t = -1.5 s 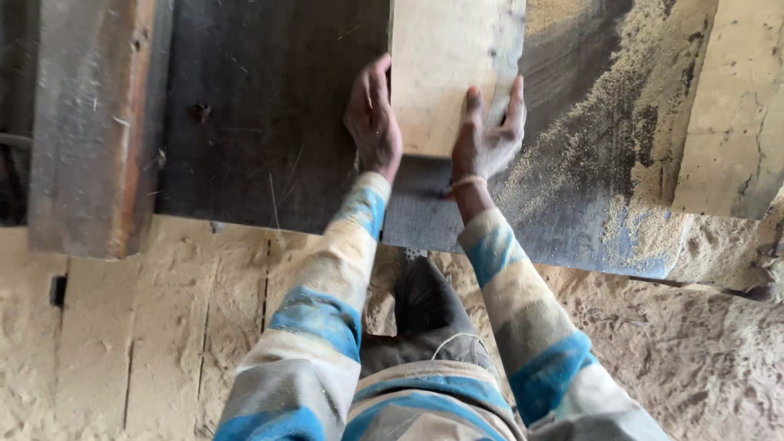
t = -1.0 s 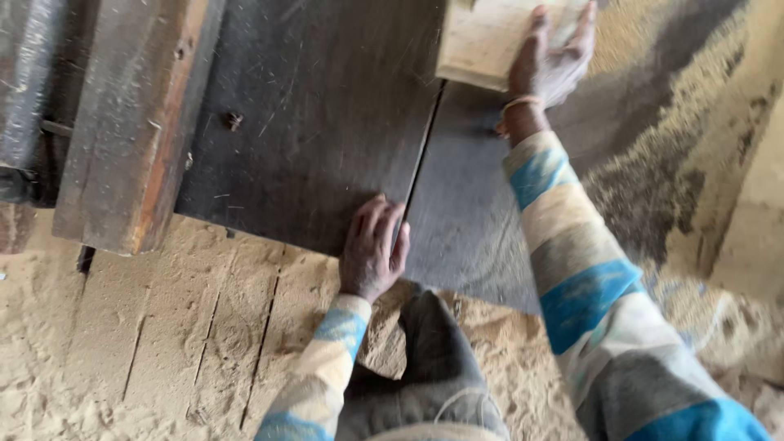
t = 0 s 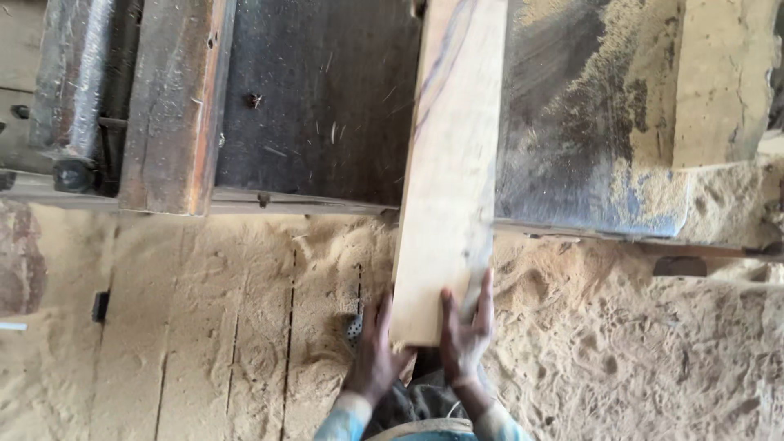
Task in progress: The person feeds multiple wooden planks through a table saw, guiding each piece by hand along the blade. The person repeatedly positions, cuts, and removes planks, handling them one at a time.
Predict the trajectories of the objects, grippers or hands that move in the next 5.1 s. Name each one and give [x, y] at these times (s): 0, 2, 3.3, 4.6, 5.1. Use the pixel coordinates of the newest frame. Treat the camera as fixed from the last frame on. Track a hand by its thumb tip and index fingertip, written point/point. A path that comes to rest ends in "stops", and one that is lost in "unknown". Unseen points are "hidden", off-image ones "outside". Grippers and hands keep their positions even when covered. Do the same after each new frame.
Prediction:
pale narrow wooden plank: [451, 172] outside [435, 97] hidden hidden
wood slab with dark pitted bark: [725, 80] [725, 80] [725, 80] [686, 109] [549, 150]
left hand: [422, 341]/[389, 281] [416, 148]/[390, 112] [404, 250]/[394, 197] [439, 185]/[425, 160] [473, 295]/[439, 230]
right hand: [446, 289]/[493, 268] outside [447, 183]/[469, 161] [634, 167]/[644, 152] [511, 239]/[515, 231]

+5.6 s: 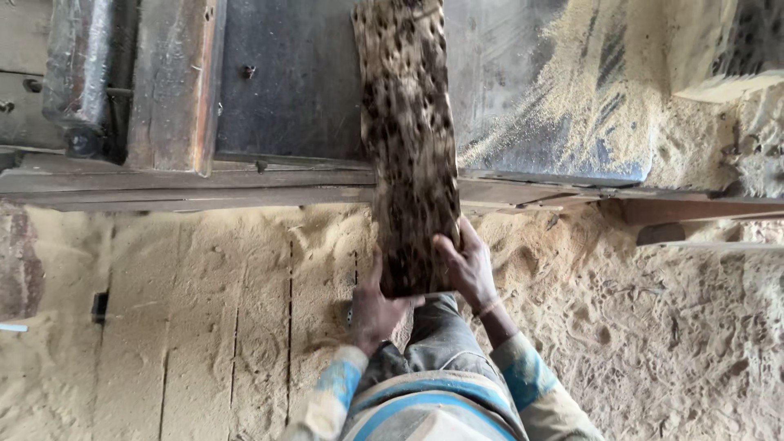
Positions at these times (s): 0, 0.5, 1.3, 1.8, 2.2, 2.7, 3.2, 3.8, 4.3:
wood slab with dark pitted bark: [409, 135] [421, 79] [440, 12] outside [436, 103] [418, 114] [422, 63] [422, 38] outside
left hand: [424, 301]/[373, 239] [432, 244]/[382, 178] [426, 105]/[393, 67] [421, 108]/[395, 81] [449, 277]/[397, 216] [435, 283]/[388, 211] [421, 190]/[386, 122] [431, 89]/[381, 40] [395, 104]/[381, 83]
right hand: [442, 238]/[446, 220] [449, 174]/[463, 150] outside outside [447, 213]/[464, 188] [442, 212]/[448, 193] [457, 97]/[453, 86] [468, 8]/[455, 2] outside

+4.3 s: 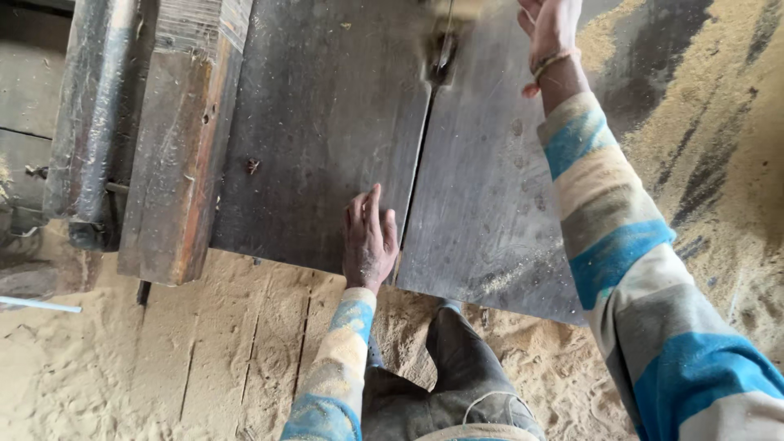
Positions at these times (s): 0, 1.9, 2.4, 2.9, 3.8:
wide pale tapered plank: hidden [783, 238] [751, 183] [694, 129] [509, 328]
left hand: [392, 210]/[377, 183] [479, 287]/[469, 243] [479, 280]/[463, 237] [670, 186]/[622, 161] [407, 419]/[379, 357]
right hand: outside outside [698, 179]/[757, 165] [704, 159]/[738, 168] [481, 378]/[484, 359]

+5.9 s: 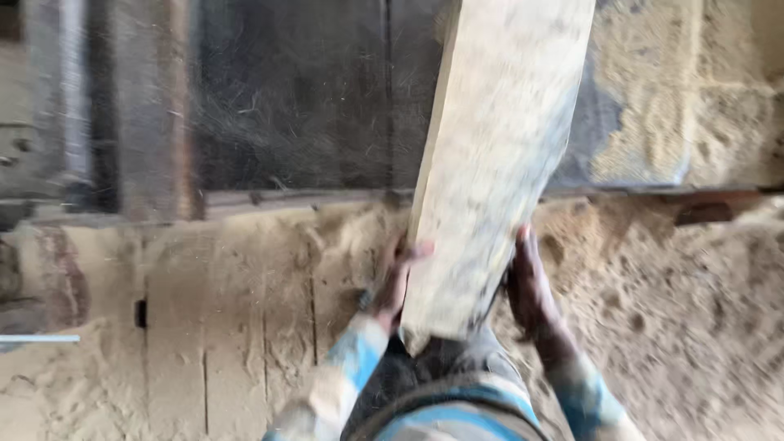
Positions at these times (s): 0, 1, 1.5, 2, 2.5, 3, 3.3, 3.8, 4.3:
wide pale tapered plank: [492, 153] [412, 122] [414, 83] [394, 62] [400, 73] [409, 46] [413, 23] outside outside
left hand: [429, 252]/[415, 226] [379, 222]/[371, 197] [369, 153]/[364, 141] [354, 108]/[361, 109] [362, 152]/[354, 134] [360, 125]/[356, 119] [360, 97]/[361, 92] [357, 45]/[359, 38] [341, 11]/[347, 11]
right hand: [526, 235]/[506, 223] [453, 207]/[475, 177] [449, 153]/[473, 123] [434, 105]/[458, 80] [431, 150]/[457, 115] [445, 125]/[455, 97] [446, 99]/[459, 72] [448, 50]/[458, 20] outside

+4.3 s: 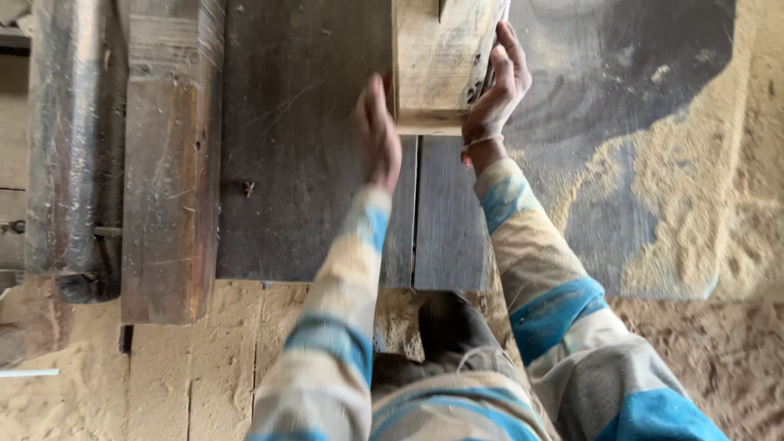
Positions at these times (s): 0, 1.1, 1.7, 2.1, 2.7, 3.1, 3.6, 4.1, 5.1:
wide pale tapered plank: [443, 55] hidden [493, 253] [433, 300] [430, 200] [434, 159] [436, 122] [429, 178] [435, 51]
left hand: [376, 93]/[379, 83] [397, 237]/[390, 222] [462, 358]/[428, 305] [413, 395]/[402, 346] [431, 322]/[397, 265] [461, 301]/[389, 222] [456, 261]/[387, 179] [452, 268]/[399, 197] [416, 225]/[404, 198]
right hand: [504, 53]/[506, 21] [593, 119]/[575, 112] [451, 300]/[537, 263] [393, 362]/[494, 284] [456, 238]/[496, 185] [481, 209]/[484, 174] [477, 170]/[480, 141] [466, 191]/[473, 159] [525, 102]/[507, 97]

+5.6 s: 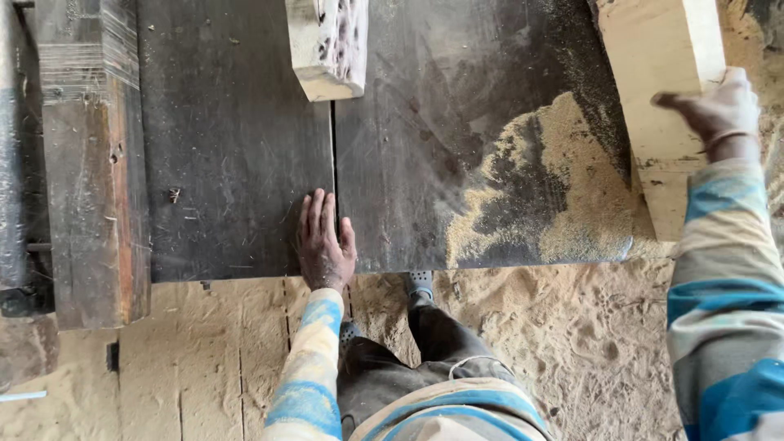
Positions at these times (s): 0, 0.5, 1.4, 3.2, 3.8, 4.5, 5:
thick yellowish wooden plank: [569, 128] [578, 121] [237, 435] hidden outside [216, 382] [206, 158]
left hand: [343, 218]/[330, 194] [354, 222]/[331, 194] [393, 427]/[341, 367] [352, 243]/[310, 213] [382, 425]/[335, 385] [366, 349]/[322, 309] [346, 191]/[297, 145]

